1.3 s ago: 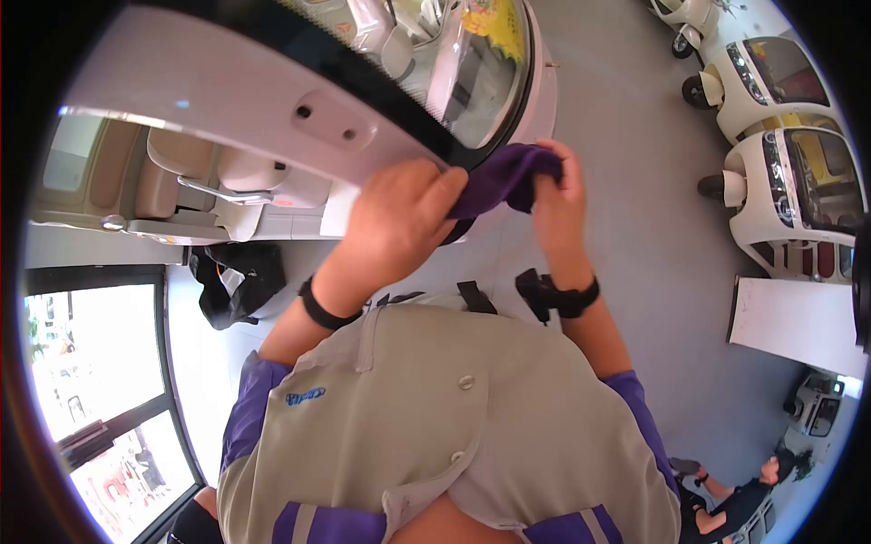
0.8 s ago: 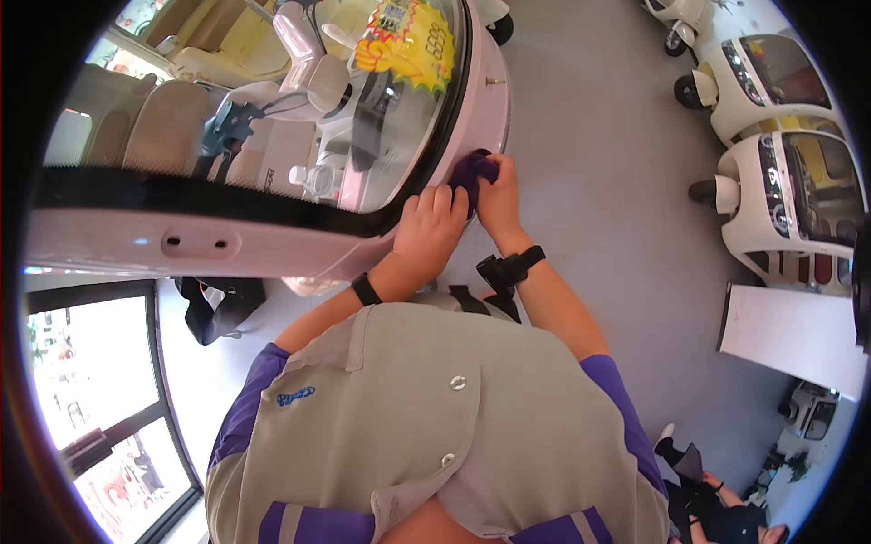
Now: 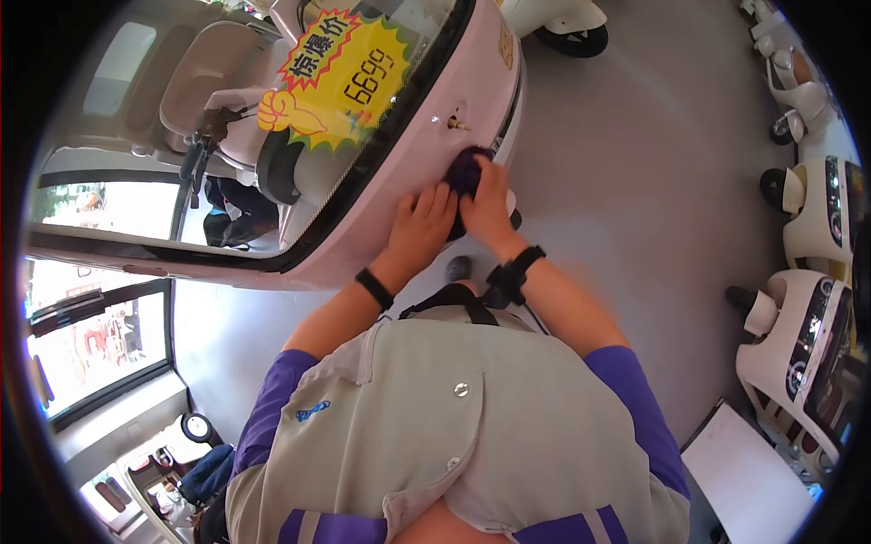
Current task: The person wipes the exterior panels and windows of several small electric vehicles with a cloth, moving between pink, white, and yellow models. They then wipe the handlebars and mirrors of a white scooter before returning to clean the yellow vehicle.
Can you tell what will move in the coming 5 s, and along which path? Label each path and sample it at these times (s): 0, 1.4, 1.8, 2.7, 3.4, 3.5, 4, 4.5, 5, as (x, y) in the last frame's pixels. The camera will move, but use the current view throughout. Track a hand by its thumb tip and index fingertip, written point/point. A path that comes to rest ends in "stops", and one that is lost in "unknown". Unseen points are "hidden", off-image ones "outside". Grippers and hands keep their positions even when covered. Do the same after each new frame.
purple cleaning cloth: (465, 174) (514, 62) outside outside outside outside outside outside outside
left hand: (443, 217)/(451, 194) (508, 91)/(505, 64) (503, 14)/outside outside outside outside outside outside outside
right hand: (470, 193)/(476, 160) (522, 72)/(517, 40) outside outside outside outside outside outside outside

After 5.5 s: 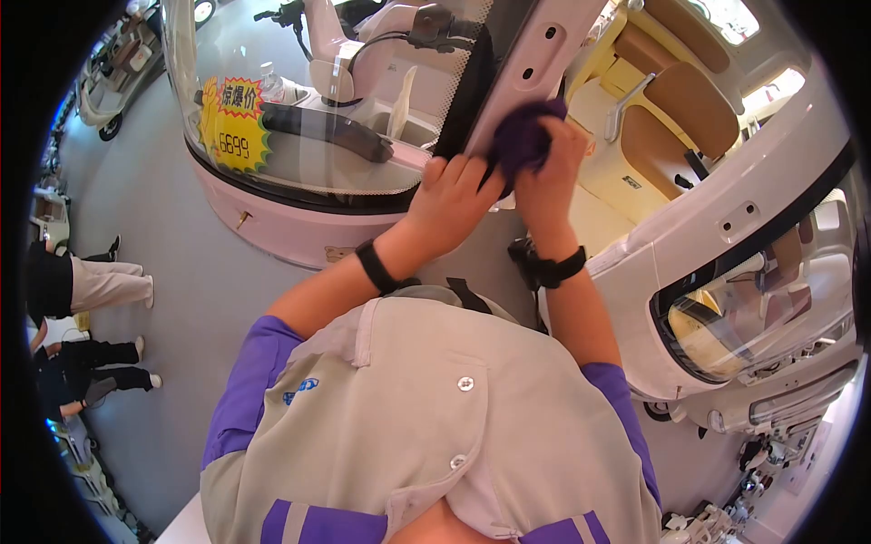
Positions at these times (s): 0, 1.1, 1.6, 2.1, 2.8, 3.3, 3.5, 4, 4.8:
purple cleaning cloth: (521, 139) (325, 253) (339, 255) (541, 309) (722, 251) (733, 233) (797, 198) (811, 186) (678, 262)
left hand: (479, 196)/(495, 175) (285, 253)/(288, 252) (312, 247)/(320, 238) (521, 270)/(529, 270) (698, 268)/(728, 245) (720, 265)/(742, 242) (784, 228)/(808, 203) (799, 213)/(824, 190) (657, 285)/(678, 264)
right hand: (527, 161)/(535, 125) (369, 267)/(368, 245) (368, 254)/(375, 245) (576, 321)/(568, 314) (703, 300)/(716, 286) (705, 286)/(720, 276) (768, 251)/(783, 245) (779, 239)/(792, 228) (675, 310)/(676, 301)

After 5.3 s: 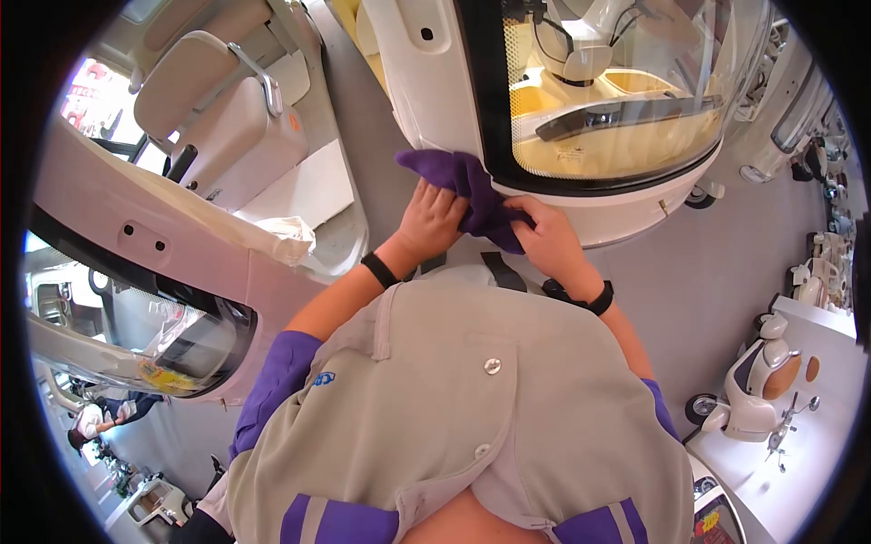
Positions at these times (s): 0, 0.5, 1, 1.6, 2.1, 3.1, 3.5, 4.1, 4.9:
purple cleaning cloth: (471, 193) (496, 214) (494, 205) (490, 218) (598, 233) (495, 209) (486, 212) (443, 154) (441, 159)
left hand: (466, 215)/(468, 187) (480, 223)/(481, 193) (468, 200)/(443, 182) (458, 201)/(460, 189) (553, 230)/(555, 222) (479, 236)/(468, 200) (477, 243)/(454, 206) (444, 193)/(426, 149) (435, 189)/(428, 153)
right hand: (517, 219)/(507, 202) (533, 222)/(524, 207) (535, 228)/(531, 207) (536, 231)/(534, 215) (644, 210)/(652, 199) (516, 228)/(501, 206) (500, 235)/(476, 220) (456, 184)/(434, 154) (454, 189)/(436, 155)

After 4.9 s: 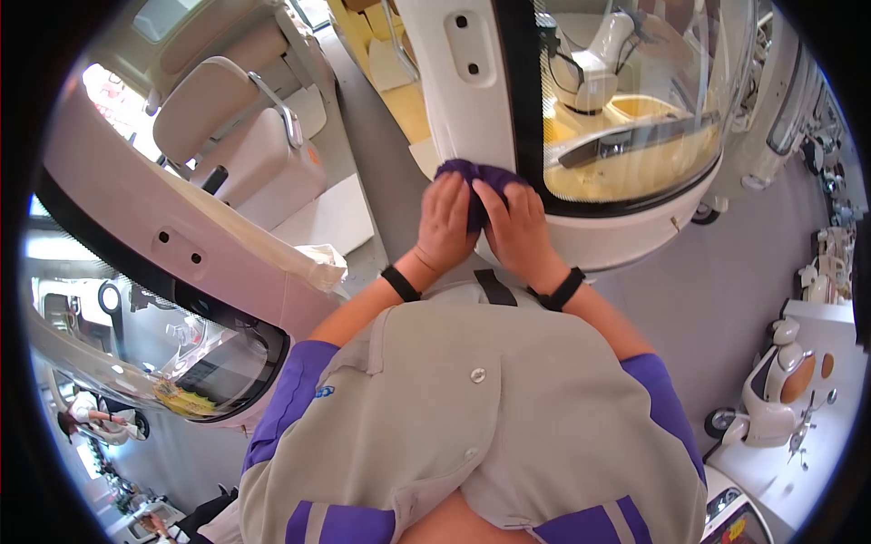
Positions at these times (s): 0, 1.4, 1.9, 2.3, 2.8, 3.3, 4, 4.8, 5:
purple cleaning cloth: (479, 186) (602, 261) (642, 232) (655, 231) (708, 201) (709, 204) (700, 221) (624, 268) (635, 257)
left hand: (471, 215)/(467, 180) (585, 279)/(594, 264) (623, 255)/(641, 236) (637, 249)/(659, 227) (697, 211)/(705, 188) (701, 230)/(702, 218) (701, 260)/(695, 252) (624, 251)/(617, 246) (650, 281)/(652, 258)
right hand: (492, 214)/(478, 181) (607, 276)/(608, 260) (631, 247)/(646, 224) (648, 236)/(659, 215) (708, 204)/(708, 183) (706, 201)/(715, 185) (698, 222)/(707, 204) (631, 273)/(630, 261) (647, 261)/(645, 252)

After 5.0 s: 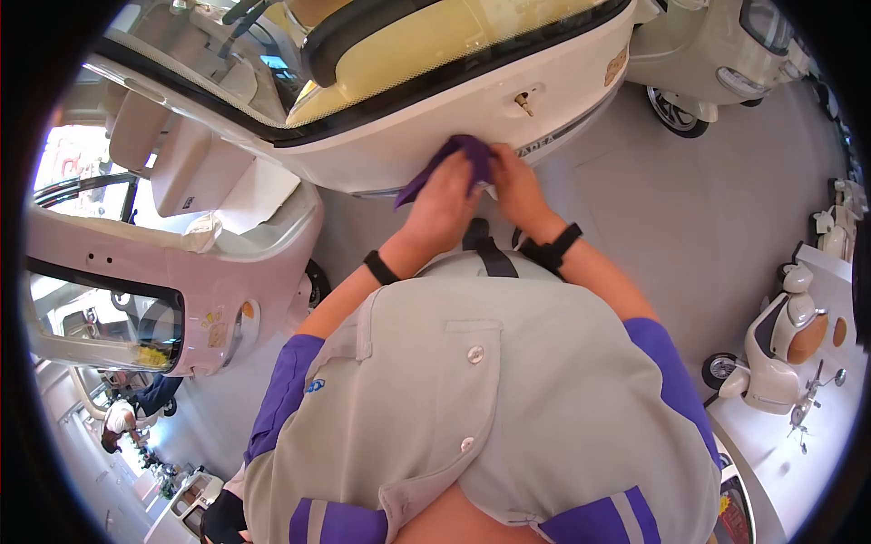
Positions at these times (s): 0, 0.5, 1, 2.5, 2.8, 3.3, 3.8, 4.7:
purple cleaning cloth: (452, 160) (429, 188) (623, 294) (731, 473) (741, 473) (749, 495) (746, 502) (754, 535)
left hand: (476, 190)/(469, 158) (406, 184)/(410, 177) (611, 266)/(601, 271) (745, 463)/(742, 463) (754, 464)/(753, 457) (753, 491)/(750, 494) (743, 499)/(744, 506) (750, 532)/(754, 537)
right hand: (490, 164)/(488, 151) (447, 197)/(448, 170) (642, 307)/(647, 300) (716, 487)/(717, 488) (731, 485)/(730, 487) (746, 497)/(746, 502) (746, 499)/(749, 501) (752, 532)/(754, 537)

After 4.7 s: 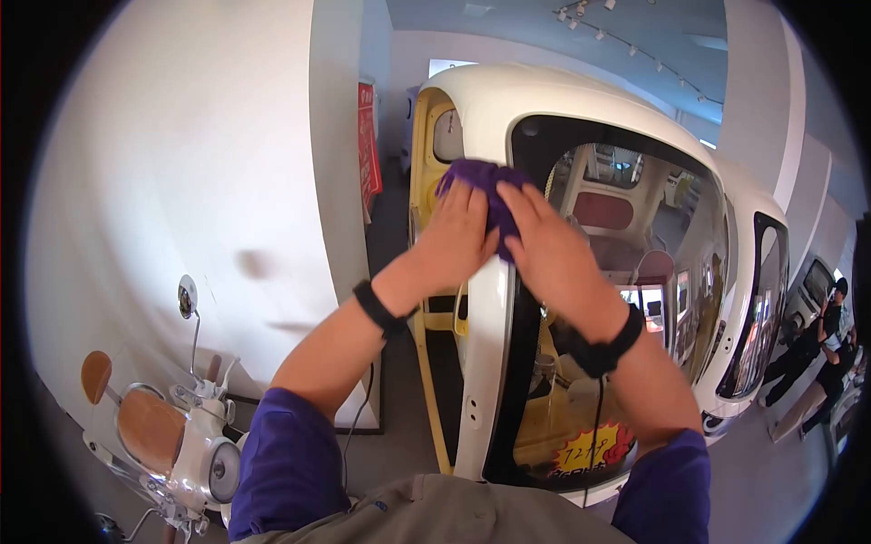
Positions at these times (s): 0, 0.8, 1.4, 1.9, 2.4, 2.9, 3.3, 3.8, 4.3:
purple cleaning cloth: (487, 193) (498, 130) (489, 233) (496, 221) (477, 416) (479, 416) (470, 456) (535, 493) (540, 496)
left hand: (492, 230)/(487, 180) (504, 161)/(498, 125) (502, 273)/(492, 227) (514, 267)/(501, 224) (479, 439)/(486, 408) (473, 445)/(486, 418) (459, 479)/(473, 460) (526, 507)/(536, 496) (528, 509)/(537, 490)
right hand: (511, 243)/(509, 190) (527, 169)/(518, 121) (523, 281)/(506, 238) (529, 270)/(513, 232) (496, 448)/(487, 432) (492, 445)/(487, 432) (483, 485)/(479, 471) (561, 506)/(561, 495) (554, 508)/(558, 492)

